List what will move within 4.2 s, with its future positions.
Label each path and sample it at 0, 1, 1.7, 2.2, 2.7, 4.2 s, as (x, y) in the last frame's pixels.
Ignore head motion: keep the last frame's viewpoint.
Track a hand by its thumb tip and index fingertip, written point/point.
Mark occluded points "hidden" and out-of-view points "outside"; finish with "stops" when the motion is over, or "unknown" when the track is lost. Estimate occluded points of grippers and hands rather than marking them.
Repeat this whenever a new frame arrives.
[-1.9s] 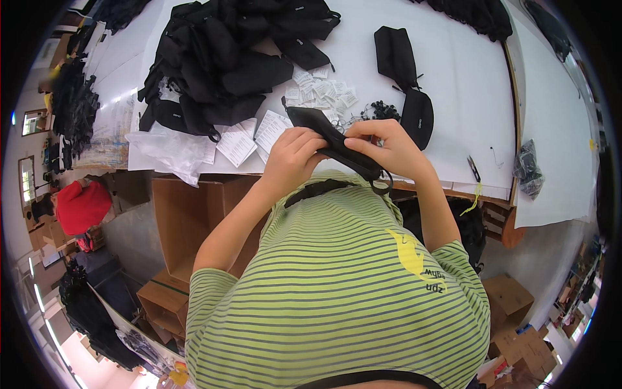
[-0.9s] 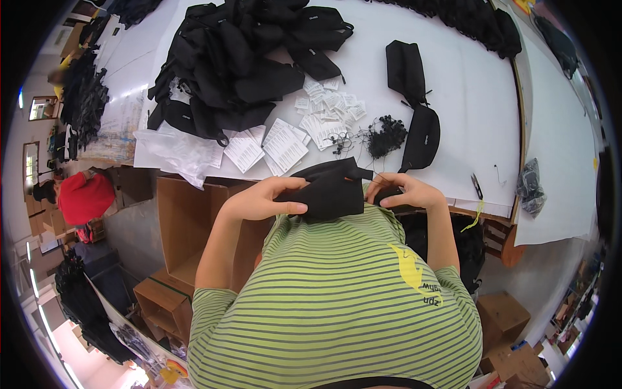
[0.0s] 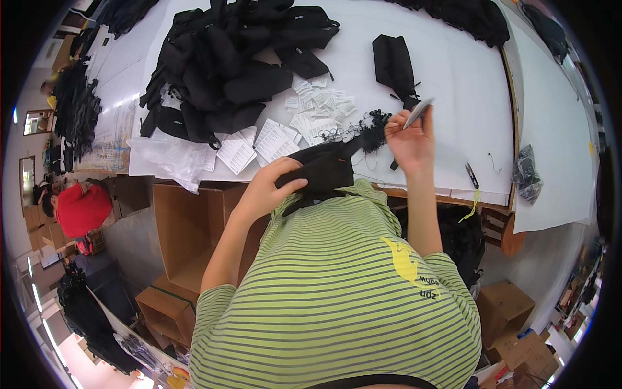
black zippered pouch: (319, 171) (332, 173) (356, 182) (356, 163) (366, 127) (321, 112)
printed hang tag: (419, 113) (390, 134) hidden hidden hidden hidden
left hand: (303, 180)/(298, 169) (318, 181)/(309, 170) (344, 179)/(344, 165) (321, 107)/(319, 97) (346, 129)/(342, 110) (304, 89)/(314, 90)
right hand: (421, 111)/(411, 107) (389, 129)/(378, 127) (351, 158)/(357, 156) (365, 179)/(372, 170) (370, 146)/(375, 140) (345, 137)/(351, 133)

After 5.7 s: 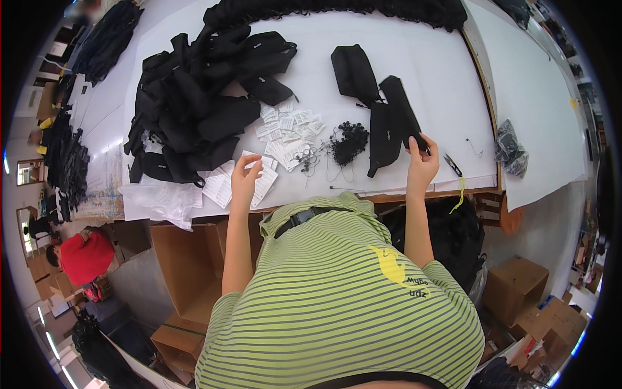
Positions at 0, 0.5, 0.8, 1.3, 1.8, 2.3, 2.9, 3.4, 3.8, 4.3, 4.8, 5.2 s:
black zippered pouch: (401, 114) (407, 73) (375, 76) stops
black zippered pouch: (383, 136) (383, 136) (383, 136) (345, 159) (415, 143) (412, 148) stops
dark printed hang tags on a string: hidden hidden hidden hidden hidden (258, 172) (258, 169) (279, 168) (301, 171) (300, 163) (298, 159) (309, 161)
left hand: (259, 162)/(259, 158) (257, 177)/(256, 173) (255, 177)/(255, 174) (341, 169)/(350, 145) (252, 179)/(237, 166) (256, 183)/(235, 167) (263, 179)/(242, 162) (271, 166)/(260, 161) (300, 158)/(294, 149) (293, 158)/(292, 151) (290, 156)/(291, 146) (302, 158)/(303, 147)
right hand: (408, 138)/(414, 135) (412, 93)/(417, 92) (380, 94)/(394, 92) (359, 161)/(358, 150) (427, 151)/(430, 143) (325, 144)/(329, 143) (355, 118)/(357, 115) (348, 140)/(348, 139) (320, 158)/(323, 155) (322, 152)/(325, 147) (320, 154)/(322, 151) (324, 148)/(328, 145)

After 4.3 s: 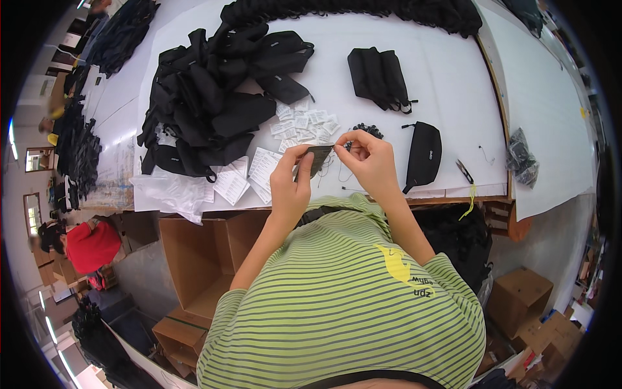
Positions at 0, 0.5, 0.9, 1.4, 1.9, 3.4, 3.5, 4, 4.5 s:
dark printed hang tags on a string: (316, 160) (314, 157) (324, 160) (326, 154) (327, 152) (334, 166) (334, 141) (376, 157) (370, 151)
left hand: (309, 155)/(308, 149) (306, 153)/(307, 144) (317, 156)/(319, 145) (327, 159)/(327, 144) (325, 153)/(328, 138) (322, 136)/(321, 141) (331, 117)/(332, 121) (383, 120)/(395, 100) (382, 119)/(397, 101)
right hand: (338, 151)/(341, 147) (336, 153)/(338, 150) (340, 147)/(343, 144) (346, 150)/(348, 141) (338, 143)/(340, 140) (333, 148)/(334, 152) (340, 139)/(341, 143) (388, 150)/(388, 153) (385, 145)/(385, 148)

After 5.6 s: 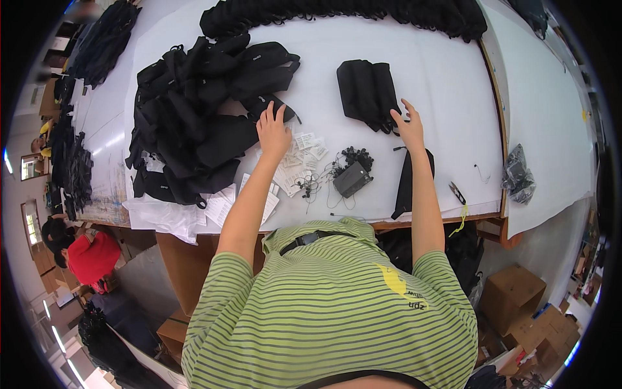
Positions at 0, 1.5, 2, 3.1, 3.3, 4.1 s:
black zippered pouch: (269, 107) (271, 145) stops
dark printed hang tags on a string: (352, 180) (348, 181) (339, 191) (325, 219) (325, 215) (395, 254)
left hand: (285, 124)/(284, 108) (319, 188)/(318, 173) (325, 213)/(324, 194) (311, 215)/(306, 216) (314, 223)/(310, 223) (399, 216)/(388, 204)
right hand: (391, 112)/(401, 100) (356, 192)/(350, 178) (352, 196)/(346, 188) (357, 184)/(352, 184) (346, 206)/(340, 200) (403, 256)/(403, 256)

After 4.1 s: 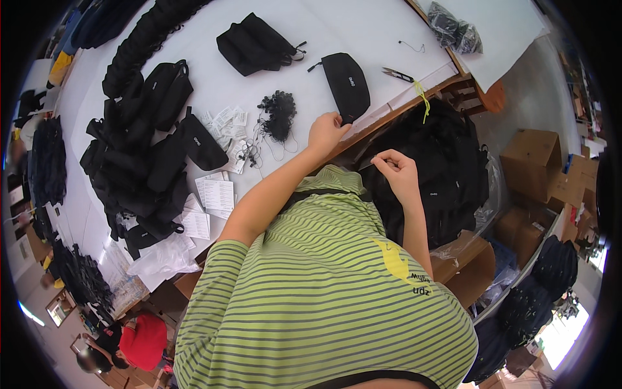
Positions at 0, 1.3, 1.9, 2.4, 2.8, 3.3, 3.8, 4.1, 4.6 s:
black zippered pouch: (346, 87) (231, 199) (221, 205) (219, 208) (222, 200) (231, 193) (233, 198) (233, 194) (234, 190)
dark printed hang tags on a string: (367, 165) (267, 196) (257, 205) (249, 212) (258, 209) (268, 180) (275, 206) (273, 204) (273, 201)
left hand: (355, 130)/(338, 126) (218, 206)/(225, 203) (225, 206)/(230, 204) (225, 208)/(236, 206) (248, 206)/(248, 201) (232, 200)/(232, 197) (233, 205)/(232, 201) (239, 200)/(239, 197) (238, 197)/(239, 195)
right hand: (374, 161)/(375, 162) (268, 172)/(267, 170) (250, 198)/(246, 190) (251, 204)/(256, 201) (245, 192)/(253, 191) (239, 158)/(247, 160) (272, 196)/(277, 187) (271, 190)/(268, 183) (274, 191)/(273, 183)

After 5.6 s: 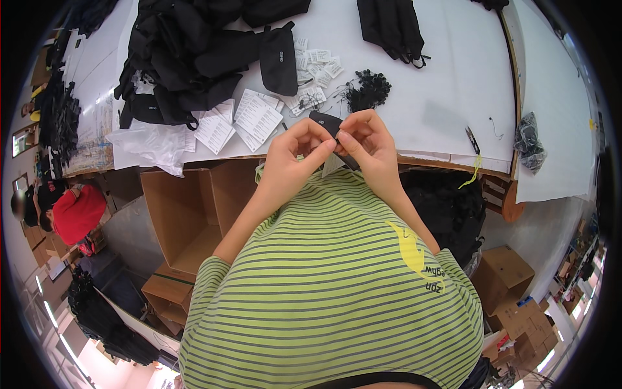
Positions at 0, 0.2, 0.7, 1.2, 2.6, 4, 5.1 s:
black zippered pouch: (328, 128) (327, 127) (327, 128) (328, 128) (334, 112) (320, 146) (325, 155)
left hand: (332, 144)/(327, 143) (331, 144)/(327, 142) (330, 143)/(327, 142) (331, 143)/(328, 141) (327, 132)/(328, 117) (320, 178)/(337, 158) (312, 170)/(324, 161)
right hand: (343, 135)/(346, 124) (344, 133)/(348, 124) (343, 131)/(348, 122) (340, 136)/(346, 125) (364, 118)/(365, 111) (345, 131)/(344, 125) (412, 209)/(442, 207)

